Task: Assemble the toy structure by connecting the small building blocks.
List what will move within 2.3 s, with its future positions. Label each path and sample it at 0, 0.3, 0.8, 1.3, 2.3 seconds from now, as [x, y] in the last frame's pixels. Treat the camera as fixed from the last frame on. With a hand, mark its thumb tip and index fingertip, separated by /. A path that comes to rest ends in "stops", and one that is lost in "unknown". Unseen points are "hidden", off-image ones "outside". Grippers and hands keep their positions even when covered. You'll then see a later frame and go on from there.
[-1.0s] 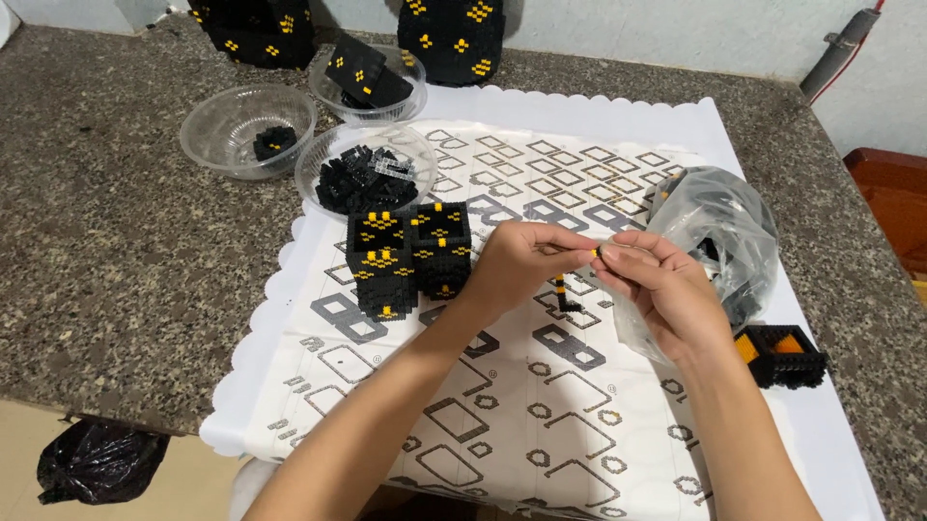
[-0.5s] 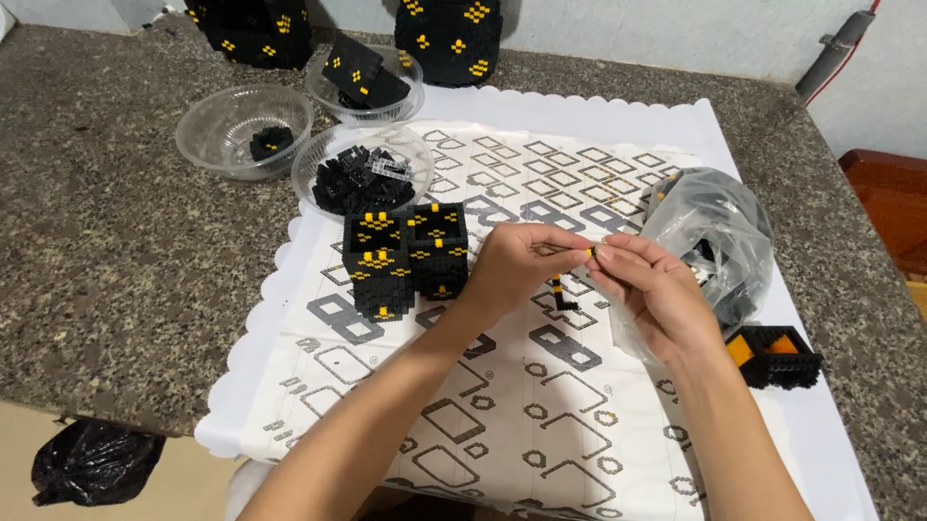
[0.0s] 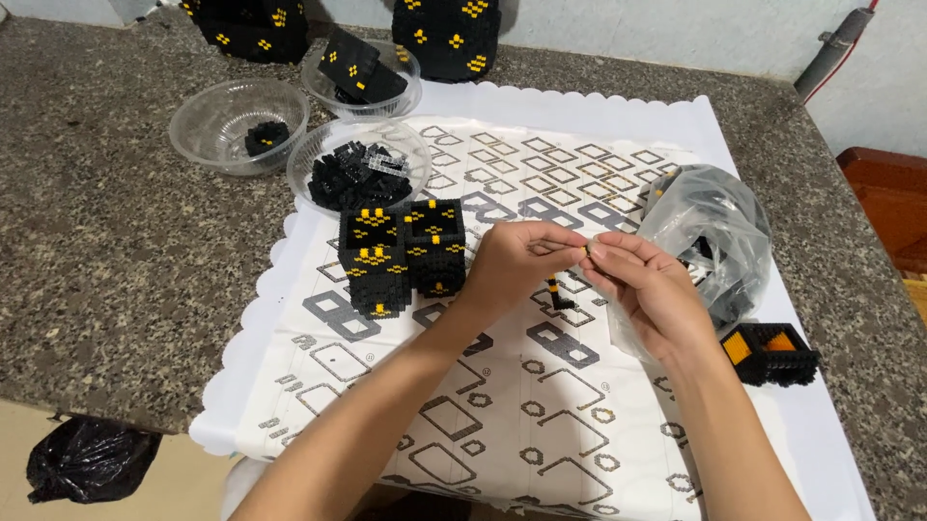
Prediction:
thin black and yellow block assembly: [553, 287] [556, 288] [569, 290] [571, 280] [557, 297]
left hand: [582, 251]/[582, 242] [582, 257]/[581, 244] [582, 264]/[580, 241] [571, 249]/[567, 228] [560, 245]/[538, 279]
right hand: [591, 250]/[597, 237] [588, 251]/[596, 238] [589, 255]/[597, 238] [586, 279]/[586, 257] [581, 314]/[583, 301]

